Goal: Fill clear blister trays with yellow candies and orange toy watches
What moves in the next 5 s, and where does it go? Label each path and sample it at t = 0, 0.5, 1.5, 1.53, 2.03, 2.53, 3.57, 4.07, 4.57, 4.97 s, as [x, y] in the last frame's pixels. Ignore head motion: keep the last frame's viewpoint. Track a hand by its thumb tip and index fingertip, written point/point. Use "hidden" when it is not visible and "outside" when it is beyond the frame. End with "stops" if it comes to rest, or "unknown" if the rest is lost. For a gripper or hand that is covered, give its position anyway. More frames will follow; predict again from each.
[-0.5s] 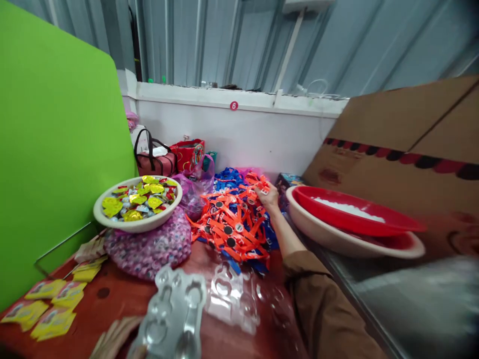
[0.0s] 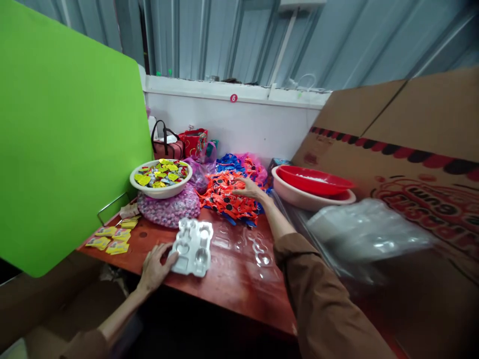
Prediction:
handful of yellow-lidded candies: hidden hidden hidden hidden hidden hidden hidden [165, 166] [206, 210] [257, 267]
clear blister tray: [228, 239] [228, 239] [228, 239] [228, 239] [229, 249] [233, 256] stops
clear blister tray: [261, 254] [261, 254] [263, 251] [264, 250] [266, 260] [271, 269] stops
left hand: [176, 253]/[176, 247] [175, 251]/[173, 244] [172, 263]/[168, 251] [176, 269]/[172, 256] [253, 306]/[253, 282] [256, 339]/[260, 321] unknown
right hand: [234, 191]/[234, 181] [236, 220]/[233, 207] [263, 278]/[264, 266] [262, 280]/[264, 268] [268, 292]/[267, 279] [289, 305]/[289, 292] [298, 301]/[292, 297] [298, 302]/[292, 297] [303, 303]/[295, 299] [336, 310]/[326, 304]

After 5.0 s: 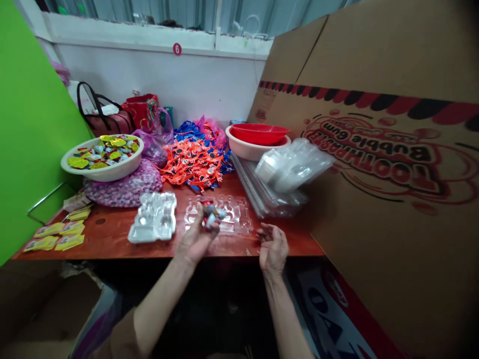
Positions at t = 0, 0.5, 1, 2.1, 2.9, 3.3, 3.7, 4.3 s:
stack of clear blister trays: [153, 217] [153, 217] [153, 217] [153, 217] [153, 217] [153, 217] [153, 217] [136, 218]
handful of yellow-lidded candies: [213, 215] [229, 245] [225, 246] [215, 253] [197, 260] [174, 263] [164, 269] [157, 263]
yellow-lidded candy: hidden [231, 232] [261, 226] [244, 218] stops
yellow-lidded candy: hidden hidden hidden [227, 227] [212, 222] stops
left hand: [199, 205]/[208, 205] [225, 229]/[227, 230] [220, 234]/[221, 236] [213, 240]/[216, 241] [190, 249]/[194, 248] [166, 251]/[172, 249] [156, 259]/[163, 255] [150, 252]/[154, 248]
right hand: [274, 228]/[269, 226] [231, 233]/[230, 224] [264, 229]/[264, 225] [228, 225]/[226, 222] [214, 217]/[217, 219] [178, 231]/[179, 231] [167, 216]/[174, 219] [145, 212]/[150, 214]

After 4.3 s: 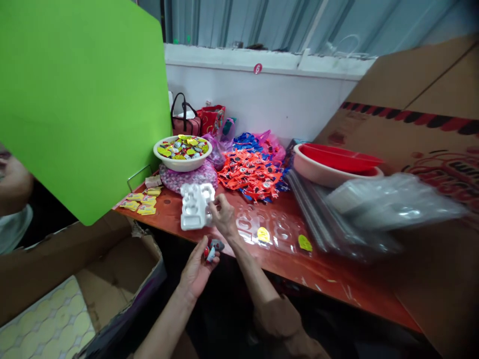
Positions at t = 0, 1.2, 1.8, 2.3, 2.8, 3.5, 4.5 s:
stack of clear blister trays: [198, 205] hidden [207, 191] [223, 179] [227, 184] [229, 182] [235, 178]
handful of yellow-lidded candies: [212, 250] [196, 240] [192, 229] [198, 230] [182, 235] [196, 231] hidden
left hand: [207, 238]/[210, 236] [204, 226]/[195, 212] [200, 220]/[186, 204] [203, 219]/[193, 209] [180, 224]/[181, 222] [194, 218]/[193, 224] [239, 192]/[243, 177]

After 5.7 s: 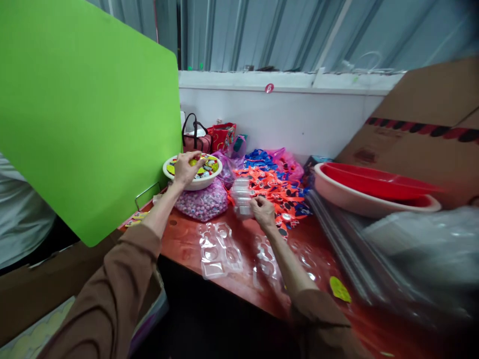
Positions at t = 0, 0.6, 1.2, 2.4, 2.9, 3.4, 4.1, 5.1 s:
stack of clear blister trays: [242, 198] [224, 206] [240, 320] [224, 354] [208, 354] [170, 336] [200, 334] [231, 329]
clear blister tray: hidden hidden hidden hidden hidden [286, 311] [278, 251] [310, 267]
right hand: [252, 201]/[251, 206] [237, 228]/[234, 231] [273, 286]/[264, 273] [248, 301]/[254, 313] [246, 311]/[254, 331] [300, 282]/[299, 256] [286, 235]/[286, 229] [250, 284]/[248, 284]

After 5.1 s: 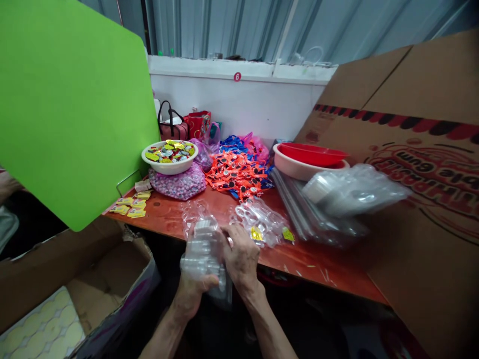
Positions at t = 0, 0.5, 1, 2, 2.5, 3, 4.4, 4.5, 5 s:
stack of clear blister trays: [206, 259] [204, 256] [215, 246] [206, 286] [213, 212] [217, 169] [215, 178] stops
clear blister tray: [196, 215] [196, 215] [196, 215] [196, 215] [196, 215] [196, 215] [180, 225] [177, 223] [183, 222]
clear blister tray: hidden hidden hidden hidden [288, 257] [288, 264] [150, 219] [152, 216] [155, 214]
left hand: [215, 276]/[206, 235] [203, 254]/[203, 236] [219, 253]/[210, 217] [192, 317]/[201, 273] [213, 197]/[204, 187] [230, 172]/[219, 167] [151, 224]/[143, 221] [156, 220]/[142, 218] [146, 233]/[121, 230]
right hand: [220, 231]/[219, 233] [223, 236]/[224, 237] [239, 220]/[241, 220] [273, 298]/[276, 312] [314, 262]/[308, 266] [308, 255]/[307, 260] [181, 229]/[185, 223] [174, 229]/[179, 225] [267, 210]/[270, 206]

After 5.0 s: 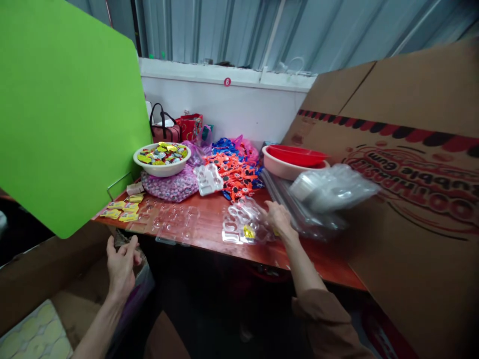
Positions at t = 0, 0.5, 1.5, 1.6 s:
clear blister tray: [253, 217] [238, 252] [218, 281] [214, 290]
left hand: [140, 236]/[113, 234] [207, 247]/[215, 232] [221, 278]/[200, 237] [202, 276]/[203, 243]
right hand: [259, 208]/[262, 205] [255, 236]/[253, 238] [243, 261]/[245, 269] [236, 263]/[236, 263]

